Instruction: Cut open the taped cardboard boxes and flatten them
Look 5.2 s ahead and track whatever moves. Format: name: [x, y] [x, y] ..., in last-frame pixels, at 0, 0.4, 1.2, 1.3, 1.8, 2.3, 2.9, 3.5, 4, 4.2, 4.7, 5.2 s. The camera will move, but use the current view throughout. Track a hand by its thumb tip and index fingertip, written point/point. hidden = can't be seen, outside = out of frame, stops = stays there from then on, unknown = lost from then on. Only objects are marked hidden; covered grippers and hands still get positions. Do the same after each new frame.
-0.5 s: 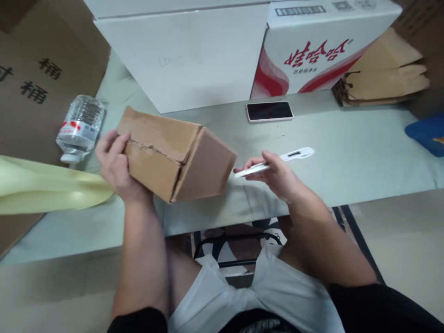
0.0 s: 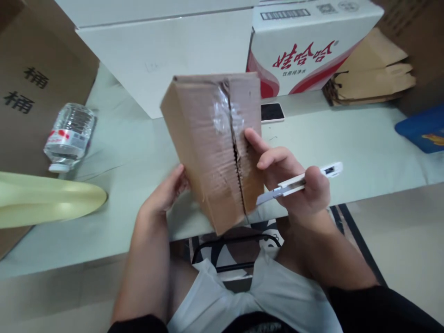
white utility knife: [300, 183] [293, 176] [273, 196] [271, 195] [266, 196] [259, 196] [264, 202] [271, 208] [278, 217] [292, 219] [288, 191] [285, 170]
small brown cardboard box: [216, 148] [221, 183] [234, 206] [235, 206] [235, 206] [234, 206] [234, 205] [234, 206] [235, 206] [238, 205] [228, 202] [164, 166]
left hand: [185, 162]/[199, 169] [189, 165]/[187, 160] [210, 195]/[215, 167] [209, 195]/[214, 168] [208, 195]/[213, 168] [207, 196]/[213, 168] [207, 195]/[214, 168] [207, 195]/[214, 169] [209, 195]/[215, 169] [209, 196]/[215, 168] [194, 192]/[199, 163] [142, 162]/[150, 165]
right hand: [310, 173]/[250, 173] [265, 169]/[241, 185] [227, 184]/[227, 172] [229, 180]/[228, 171] [229, 178]/[226, 171] [226, 178]/[225, 169] [229, 182]/[228, 176] [237, 189]/[233, 185] [240, 195]/[238, 195] [243, 200]/[242, 203] unknown

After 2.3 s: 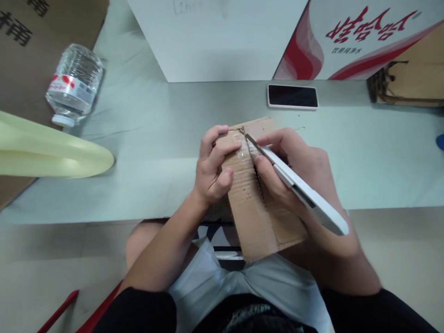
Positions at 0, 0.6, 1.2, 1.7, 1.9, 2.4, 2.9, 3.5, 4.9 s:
white utility knife: [297, 185] [300, 192] [310, 200] [324, 211] [347, 216] [340, 184] [334, 161] [308, 162] [288, 155]
small brown cardboard box: [261, 191] [261, 191] [261, 191] [263, 191] [264, 191] [252, 186] [185, 134] [210, 105] [208, 122]
left hand: [230, 175]/[240, 147] [231, 175]/[240, 146] [231, 174]/[241, 147] [233, 175]/[241, 148] [233, 176]/[242, 146] [215, 169]/[224, 138] [157, 126]/[163, 132] [154, 137]/[166, 126] [185, 151]/[160, 131]
right hand: [259, 159]/[257, 149] [259, 164]/[258, 157] [267, 173]/[265, 168] [273, 180]/[272, 180] [277, 186]/[276, 190] unknown

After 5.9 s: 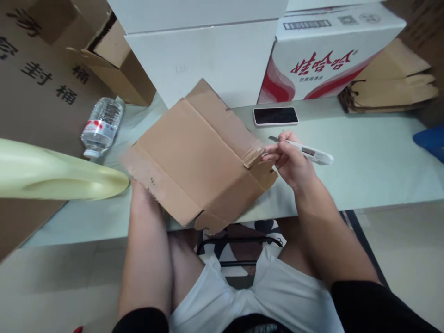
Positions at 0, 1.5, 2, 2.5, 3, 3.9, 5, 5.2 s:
white utility knife: [304, 151] [441, 176] outside hidden hidden hidden [336, 240] [320, 220]
small brown cardboard box: [200, 155] [333, 66] outside [425, 63] [371, 73] stops
small brown cardboard box: [117, 63] [117, 63] [117, 63] [117, 63] [117, 63] hidden [192, 170] [200, 160]
right hand: [274, 143]/[280, 144] [373, 138]/[381, 150] outside unknown

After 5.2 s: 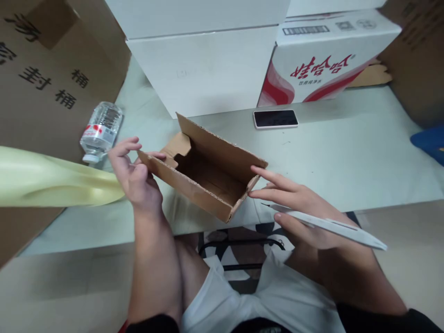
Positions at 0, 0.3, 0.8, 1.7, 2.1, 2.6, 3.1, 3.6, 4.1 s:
white utility knife: [326, 225] [308, 210] [331, 197] [284, 184] [333, 196] [308, 192] [327, 192] [287, 191] [286, 197]
small brown cardboard box: [205, 166] [198, 168] [206, 169] [192, 173] [217, 156] [240, 187] [258, 202] [260, 206] [260, 207]
left hand: [146, 168]/[136, 153] [135, 172]/[127, 169] [164, 163]/[139, 145] [122, 160]/[145, 151] [175, 159]/[193, 178] [205, 164]/[200, 145] [230, 186]/[233, 164] [235, 189]/[237, 166] [235, 188]/[238, 166]
right hand: [271, 212]/[249, 198] [259, 202]/[242, 185] [280, 198]/[269, 200] [263, 197]/[267, 196] [302, 209]/[295, 204] [275, 195]/[268, 201] [292, 174]/[280, 172] [258, 176]/[252, 167] [259, 184]/[251, 177]

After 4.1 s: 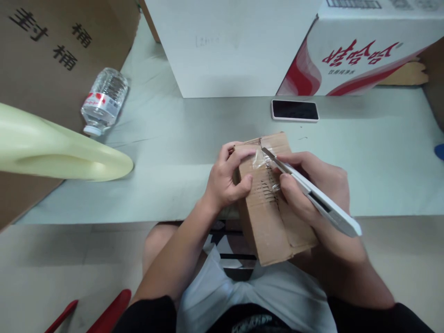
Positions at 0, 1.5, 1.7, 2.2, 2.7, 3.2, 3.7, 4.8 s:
white utility knife: [312, 192] [308, 196] [322, 203] [350, 216] [393, 176] [318, 170] [294, 162] [299, 160]
small brown cardboard box: [276, 201] [273, 201] [274, 201] [275, 200] [239, 173] [239, 153] [232, 142] [241, 142]
left hand: [251, 178]/[255, 155] [250, 177]/[255, 155] [251, 178]/[256, 155] [250, 177]/[254, 154] [209, 147]/[210, 133] [198, 144]/[199, 136] [222, 162]/[216, 142] [232, 175]/[212, 141]
right hand: [281, 175]/[273, 167] [279, 177]/[271, 169] [287, 181]/[278, 176] [298, 193]/[287, 194] [361, 145]/[351, 144] [283, 166]/[299, 159] [265, 163]/[292, 154] [271, 162]/[300, 152]

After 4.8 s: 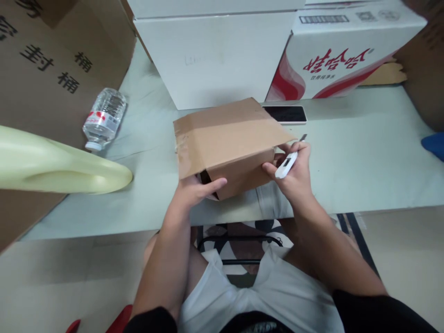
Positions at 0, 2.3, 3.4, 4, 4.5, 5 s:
white utility knife: [288, 162] [319, 156] outside outside [415, 120] [396, 81]
small brown cardboard box: [232, 148] [220, 138] outside [428, 57] [428, 57] [397, 64]
right hand: [261, 165]/[289, 154] [292, 144]/[289, 143] outside outside/[442, 75] [406, 110]/[390, 113] [398, 78]/[384, 77]

